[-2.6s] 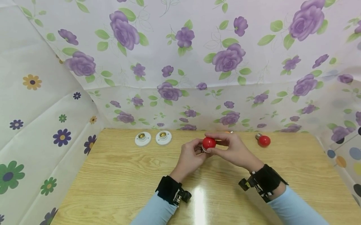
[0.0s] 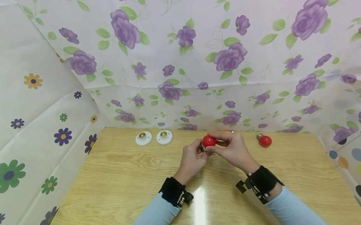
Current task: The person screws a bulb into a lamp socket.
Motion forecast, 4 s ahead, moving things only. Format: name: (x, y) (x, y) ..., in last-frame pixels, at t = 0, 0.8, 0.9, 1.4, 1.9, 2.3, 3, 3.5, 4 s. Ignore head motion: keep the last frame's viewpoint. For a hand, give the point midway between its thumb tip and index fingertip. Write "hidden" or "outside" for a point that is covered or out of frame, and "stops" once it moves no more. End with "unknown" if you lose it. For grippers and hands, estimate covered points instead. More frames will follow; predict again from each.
red light bulb: (209, 141) (209, 141) (209, 141) (205, 138) (207, 141) (213, 136) (246, 124) (245, 127) (245, 128)
white plug-in lamp socket: (205, 148) (204, 147) (205, 148) (208, 145) (209, 149) (214, 145) (245, 132) (245, 136) (244, 136)
left hand: (208, 146) (206, 144) (206, 144) (205, 143) (207, 145) (205, 143) (192, 134) (192, 138) (193, 141)
right hand: (206, 141) (206, 141) (207, 141) (210, 145) (206, 151) (211, 146) (239, 134) (239, 136) (240, 137)

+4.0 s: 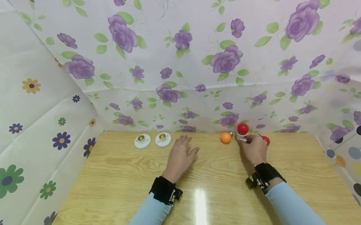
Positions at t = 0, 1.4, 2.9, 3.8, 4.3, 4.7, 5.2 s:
round white lamp socket: (163, 139) (163, 139) (164, 138) (168, 142) (178, 136) (188, 139) (194, 143)
left hand: (192, 142) (183, 139) (163, 138) (167, 143) (178, 138) (188, 139) (193, 143)
right hand: (238, 138) (240, 140) (215, 152) (215, 151) (224, 140) (239, 132) (254, 133)

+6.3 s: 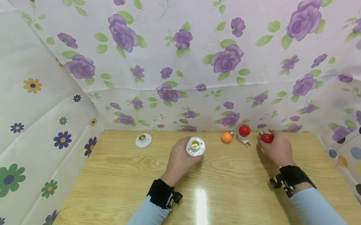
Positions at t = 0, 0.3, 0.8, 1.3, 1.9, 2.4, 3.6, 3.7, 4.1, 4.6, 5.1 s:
round white lamp socket: (195, 147) (195, 146) (197, 145) (199, 147) (203, 149) (206, 150) stops
red light bulb: (266, 137) (267, 133) (261, 128) (246, 126) (228, 131) (212, 135) (207, 144) stops
left hand: (195, 146) (195, 145) (196, 145) (199, 146) (201, 147) (206, 149) (209, 149) stops
right hand: (260, 134) (263, 129) (255, 126) (241, 125) (223, 131) (210, 135) (205, 144) stops

